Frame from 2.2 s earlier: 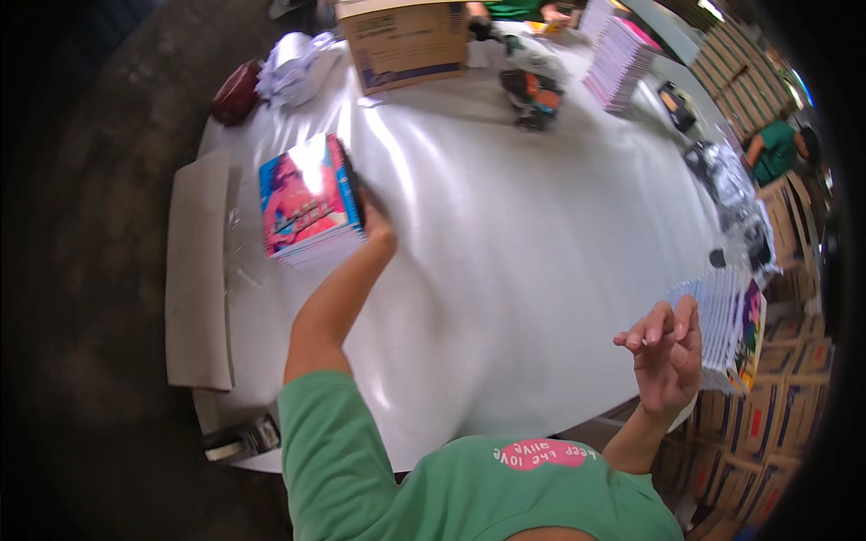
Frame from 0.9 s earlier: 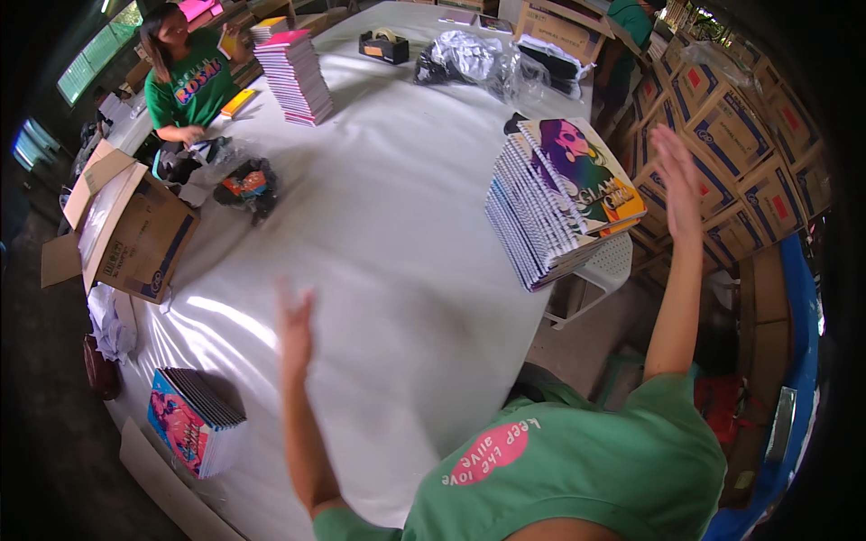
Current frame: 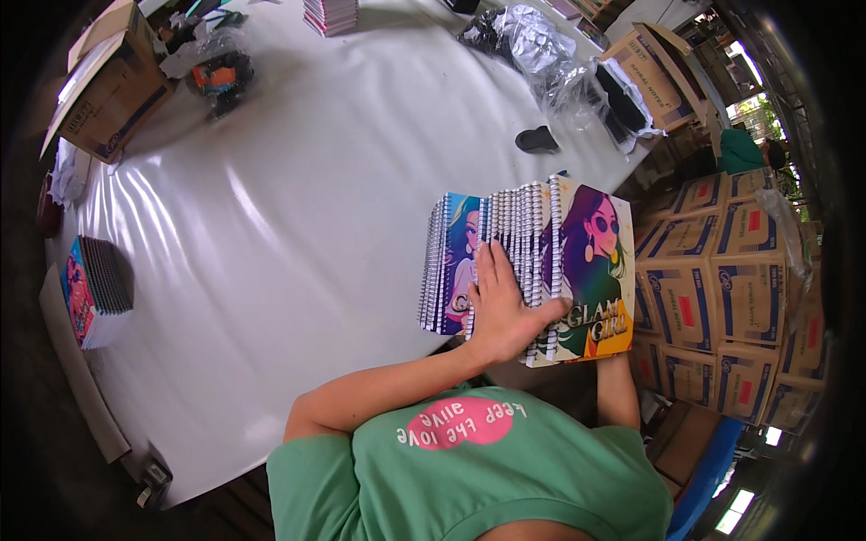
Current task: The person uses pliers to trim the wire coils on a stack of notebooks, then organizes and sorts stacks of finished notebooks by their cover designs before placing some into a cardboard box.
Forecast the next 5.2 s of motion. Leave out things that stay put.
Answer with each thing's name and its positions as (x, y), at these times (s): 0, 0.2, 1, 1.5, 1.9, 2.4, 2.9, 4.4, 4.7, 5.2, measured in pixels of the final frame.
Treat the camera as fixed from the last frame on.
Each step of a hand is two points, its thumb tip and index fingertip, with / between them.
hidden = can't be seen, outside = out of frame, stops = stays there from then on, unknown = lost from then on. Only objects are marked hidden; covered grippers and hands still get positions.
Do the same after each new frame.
stack of cream and yellow spiral notebooks: (562, 273) (568, 276) (587, 294) (585, 293) (273, 417) (202, 479) (197, 450) (157, 338) (181, 345) (215, 347)
single cream and yellow spiral notebook: (593, 270) (602, 273) (613, 290) (601, 294) (351, 445) (155, 482) (179, 509) hidden hidden hidden
left hand: (563, 305)/(490, 245) (572, 310)/(506, 247) (581, 308)/(521, 252) (524, 280)/(531, 247) (241, 367)/(272, 298) (186, 438)/(192, 385) (189, 430)/(202, 379) (170, 389)/(118, 328) (195, 411)/(129, 344) (204, 401)/(204, 352)
right hand: (619, 246)/(588, 237) (621, 253)/(592, 245) (614, 271)/(590, 266) (658, 290)/(633, 260) (337, 496)/(314, 343) (210, 400)/(197, 398) (219, 447)/(197, 428) (230, 373)/(197, 282) (261, 388)/(221, 306) (270, 385)/(244, 363)

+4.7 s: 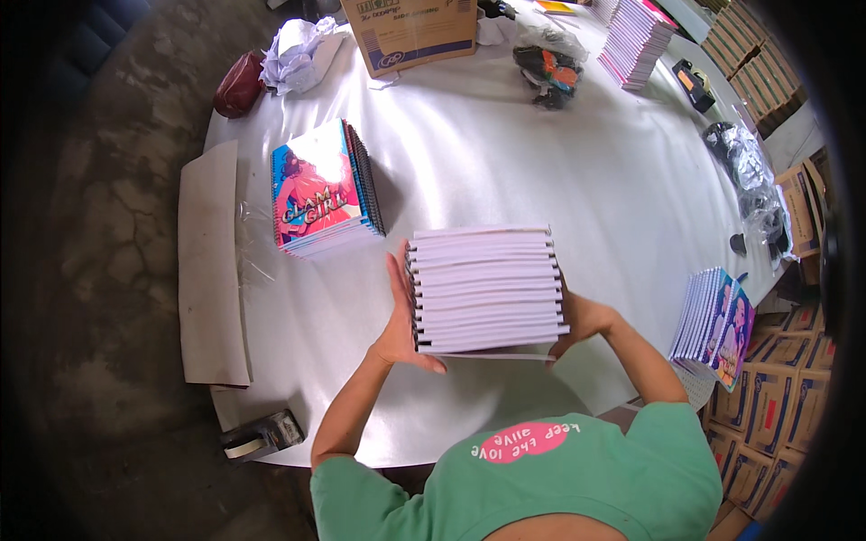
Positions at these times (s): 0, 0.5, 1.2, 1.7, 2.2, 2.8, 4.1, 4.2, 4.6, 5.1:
stack of cream and yellow spiral notebooks: (486, 291) (486, 309) (487, 247) (435, 161) (417, 161) (404, 168) stops
stack of purple spiral notebooks: (713, 326) (713, 326) (713, 326) (713, 326) (713, 326) (713, 326) (700, 360) (701, 365) (700, 368) (645, 314)
left hand: (450, 365)/(390, 261) (436, 358)/(449, 308) (441, 275)/(414, 226) (406, 146)/(417, 150) (291, 175)/(306, 184) (261, 148)/(229, 131) (706, 337)/(672, 327) (710, 347)/(672, 328) (713, 361)/(678, 316) (611, 379)/(629, 291)
right hand: (547, 362)/(529, 272) (536, 363)/(517, 334) (530, 292)/(507, 245) (471, 154)/(446, 152) (450, 151)/(426, 152) (563, 183)/(541, 152) (725, 368)/(702, 360) (723, 377)/(701, 368) (712, 383)/(698, 370) (661, 352)/(654, 306)

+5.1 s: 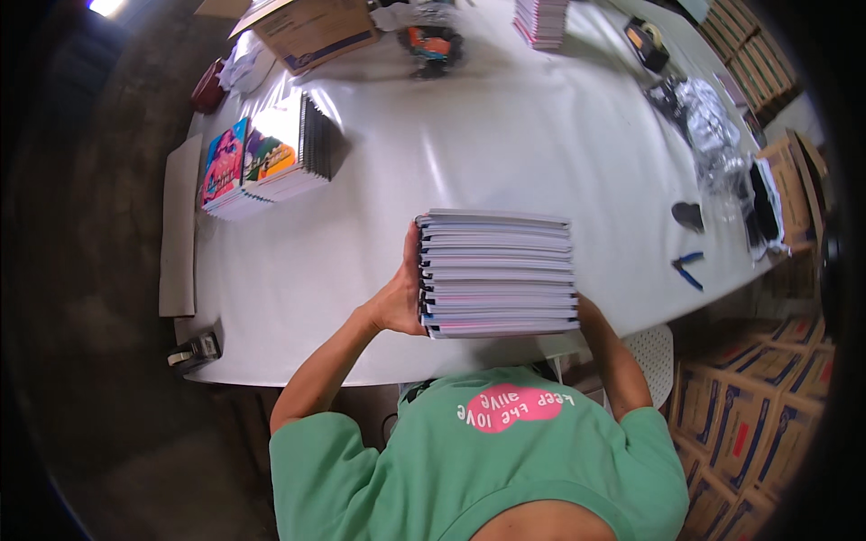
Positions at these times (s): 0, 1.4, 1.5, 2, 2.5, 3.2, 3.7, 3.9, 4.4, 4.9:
stack of blue and pink spiral notebooks: (227, 168) (227, 168) (227, 168) (249, 169) (244, 176) (242, 177) (237, 154) hidden hidden hidden
stack of purple spiral notebooks: (497, 273) (365, 117) (360, 117) (372, 117) (356, 119) (357, 128) (357, 128) (357, 128) (357, 128) hidden
white plastic stool: (649, 365) (649, 365) (649, 365) (649, 365) (649, 365) (649, 365) (649, 365) (649, 365) (659, 405) (705, 399)
left hand: (438, 334)/(426, 236) (346, 129)/(349, 129) (342, 143)/(330, 128) (194, 188)/(224, 183) (213, 171)/(234, 167) (214, 174)/(229, 173) (269, 86)/(273, 63) (474, 132)/(507, 82) (604, 213)/(645, 175) (712, 240)/(733, 203)
right hand: (541, 326)/(539, 273) (393, 105)/(386, 116) (398, 104)/(392, 113) (407, 102)/(395, 107) (387, 107)/(380, 112) (401, 102)/(410, 100) (656, 348)/(655, 322) (639, 439)/(641, 422) (640, 425)/(640, 418) (751, 333)/(751, 324)

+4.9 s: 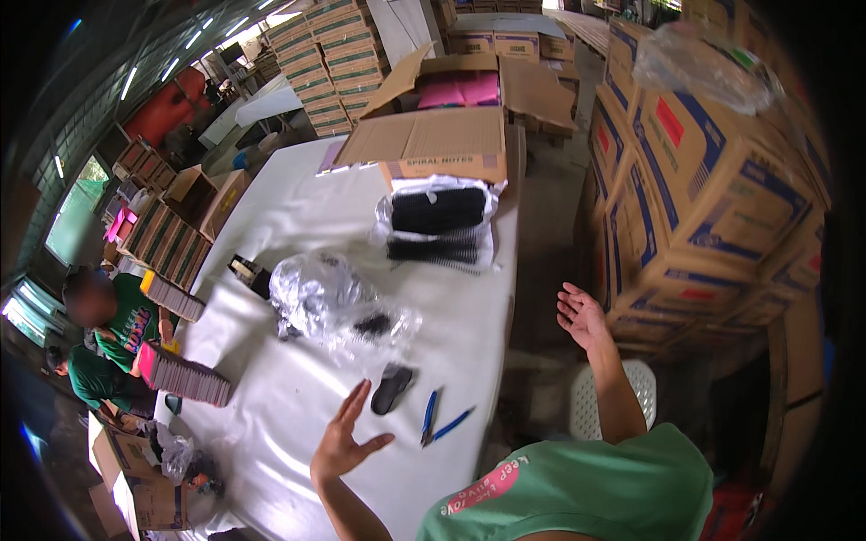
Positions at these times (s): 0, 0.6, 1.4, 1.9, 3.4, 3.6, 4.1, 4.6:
stack of unbound notebooks with multicolored cover: hidden hidden (456, 153) (457, 147) (478, 119) (472, 113) (452, 101) (391, 95)
left hand: (394, 441)/(369, 383) (420, 370)/(402, 296) (452, 132)/(435, 157) (447, 127)/(452, 140) (478, 97)/(482, 113) (475, 89)/(476, 105) (434, 82)/(433, 97) (342, 88)/(355, 86)
right hand: (574, 296)/(566, 286) (566, 179)/(553, 169) (493, 112)/(481, 103) (493, 117)/(478, 103) (513, 99)/(497, 104) (511, 97)/(495, 100) (508, 102)/(495, 86) (489, 68)/(469, 82)

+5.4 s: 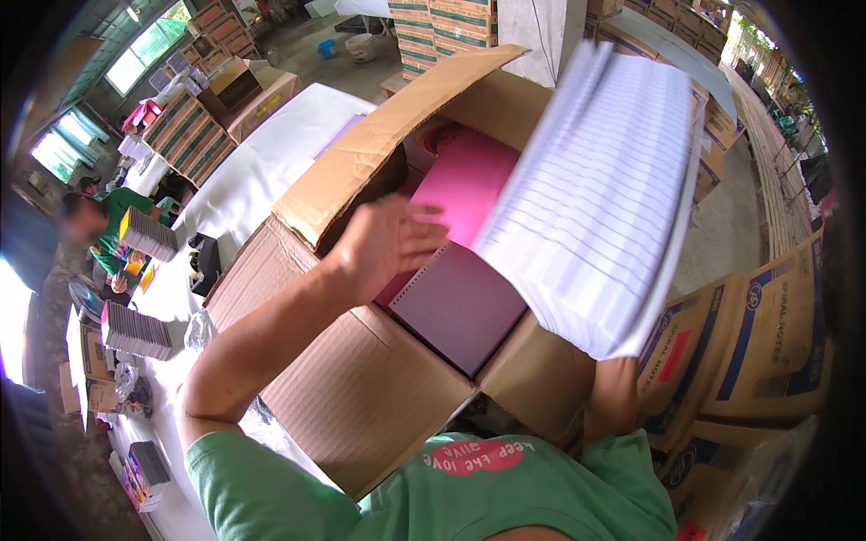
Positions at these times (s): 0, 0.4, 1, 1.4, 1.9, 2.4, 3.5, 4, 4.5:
stack of unbound notebooks with multicolored cover: (602, 203) (682, 258) (693, 270) (699, 274) (707, 284) (707, 324) (207, 450) (204, 454) (192, 465)
stack of punched lined paper: (457, 307) (467, 308) (469, 307) (469, 310) (421, 243) (160, 443) (179, 469) (218, 489) (212, 494)
left hand: (426, 199)/(448, 210) (482, 261)/(469, 258) (479, 254)/(466, 257) (483, 258)/(466, 255) (486, 194)/(467, 179) (115, 358)/(155, 312) (197, 449)/(208, 440) (183, 461)/(206, 445) (191, 462)/(196, 458)
right hand: (665, 242)/(646, 214) (667, 224)/(654, 204) (663, 206)/(655, 198) (664, 216)/(645, 201) (684, 250)/(664, 217) (669, 333)/(631, 296) (189, 455)/(192, 452) (190, 453)/(196, 445) (183, 459)/(194, 442)

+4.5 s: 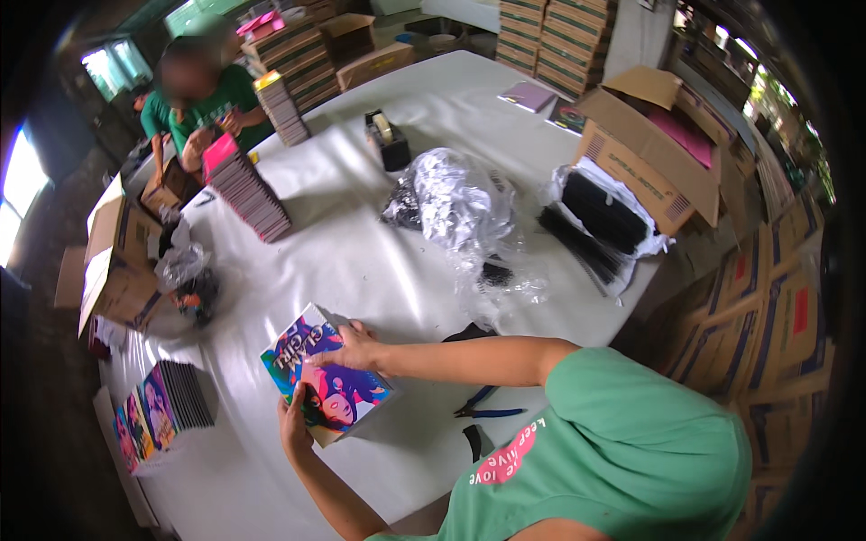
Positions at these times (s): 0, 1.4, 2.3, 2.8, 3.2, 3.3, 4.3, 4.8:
stack of unbound notebooks with multicolored cover: (325, 375) hidden (481, 298) stops
pink sheet of paper: (682, 135) (674, 136) (665, 128) stops
large open cardboard box: (652, 149) (652, 149) (652, 149) (652, 149) (652, 149) (652, 149) (652, 149) (674, 142)
left hand: (303, 379)/(306, 376) (660, 156)/(671, 164) (645, 142)/(625, 121) (634, 151)/(617, 129) (632, 149)/(612, 130) (618, 112)/(608, 116) (659, 84)/(636, 98) (629, 102)/(603, 122)
right hand: (318, 360)/(330, 341) (733, 202)/(733, 185) (725, 197)/(723, 182) (722, 195)/(721, 185) (722, 192)/(721, 184) (723, 192)/(721, 184) (705, 157)/(700, 146) (692, 105)/(689, 82)

